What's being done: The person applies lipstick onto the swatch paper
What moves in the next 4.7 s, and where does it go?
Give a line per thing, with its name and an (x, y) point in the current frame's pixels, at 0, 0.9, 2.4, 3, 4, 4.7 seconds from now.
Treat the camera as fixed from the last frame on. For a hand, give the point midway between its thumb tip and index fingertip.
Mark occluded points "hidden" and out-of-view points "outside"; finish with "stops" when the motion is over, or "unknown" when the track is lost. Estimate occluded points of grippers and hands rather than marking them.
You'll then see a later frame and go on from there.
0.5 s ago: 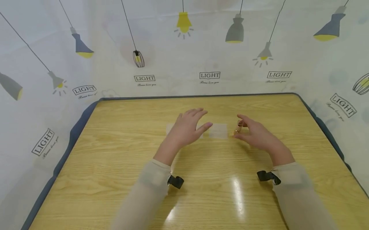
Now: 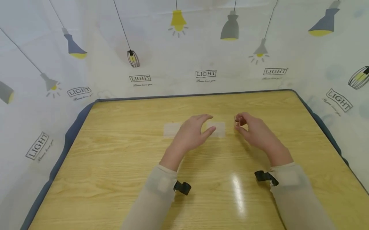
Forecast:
red lipstick in a metallic tube: (237, 124) (217, 133) (213, 135) (222, 130) (221, 132) (215, 128)
clear lipstick cap: (237, 119) (205, 130) (194, 134) (153, 126) (147, 132) (147, 133)
left hand: (214, 122) (209, 128) (199, 132) (166, 123) (154, 132) (188, 121)
right hand: (233, 124) (213, 133) (210, 135) (217, 131) (217, 132) (211, 128)

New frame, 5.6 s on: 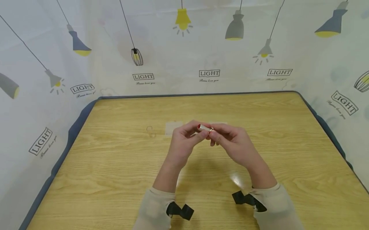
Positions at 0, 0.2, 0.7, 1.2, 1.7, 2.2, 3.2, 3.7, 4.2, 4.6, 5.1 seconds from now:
red lipstick in a metallic tube: (210, 129) (210, 129) (210, 128) (210, 126) (208, 127) (208, 127) (209, 127) (219, 117) (228, 116) (227, 120) (224, 121)
left hand: (208, 129) (208, 127) (204, 124) (204, 122) (203, 125) (206, 125) (205, 125) (211, 125) stops
right hand: (207, 129) (207, 129) (208, 130) (209, 129) (208, 129) (207, 130) (209, 129) (220, 118) (226, 116) (225, 120) (222, 119)

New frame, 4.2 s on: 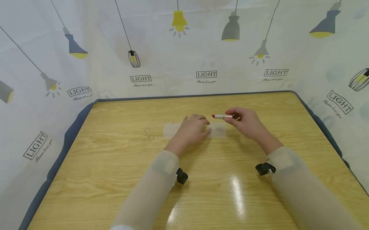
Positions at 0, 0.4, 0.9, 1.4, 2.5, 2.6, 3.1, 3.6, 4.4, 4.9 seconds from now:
red lipstick in a metallic tube: (225, 116) (225, 121) (222, 122) (220, 122) (220, 127) (219, 128) (219, 130) (220, 123) (221, 119) (212, 119)
right hand: (223, 117) (222, 121) (220, 120) (219, 120) (218, 125) (219, 127) (218, 128) (218, 121) (220, 118) (210, 118)

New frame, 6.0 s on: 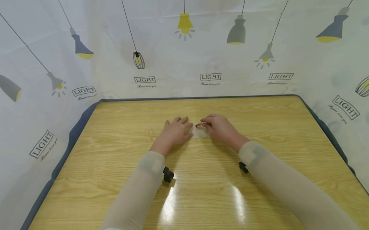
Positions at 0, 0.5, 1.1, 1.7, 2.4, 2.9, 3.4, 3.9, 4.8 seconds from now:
red lipstick in a metallic tube: (202, 124) (203, 125) (202, 129) (201, 130) (204, 124) (202, 131) (203, 132) (206, 124) (213, 115)
right hand: (201, 123) (202, 123) (201, 128) (200, 127) (203, 123) (201, 130) (201, 131) (205, 123) (210, 115)

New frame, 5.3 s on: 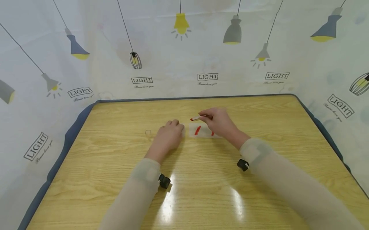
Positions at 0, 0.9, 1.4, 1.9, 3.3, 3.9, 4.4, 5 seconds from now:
red lipstick in a metallic tube: (200, 118) (186, 123) (185, 123) (184, 126) (185, 123) (186, 120) (196, 112) (205, 119)
left hand: (184, 129) (176, 128) (176, 128) (176, 128) (176, 128) (176, 128) (176, 128) (193, 122)
right hand: (199, 117) (185, 122) (184, 122) (183, 126) (185, 121) (185, 119) (194, 111) (207, 117)

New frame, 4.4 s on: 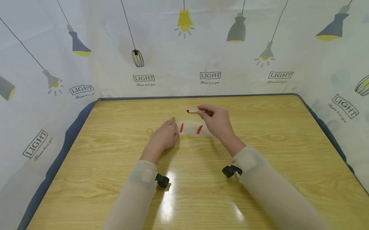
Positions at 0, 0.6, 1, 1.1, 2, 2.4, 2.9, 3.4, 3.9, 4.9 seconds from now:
red lipstick in a metallic tube: (198, 111) (207, 118) (211, 124) (211, 124) (209, 123) stops
left hand: (178, 127) (195, 121) (203, 122) (204, 123) (205, 121) (207, 121) (207, 122) (205, 124) (206, 121) (204, 124)
right hand: (197, 110) (209, 116) (214, 121) (214, 121) (212, 123) (213, 124) stops

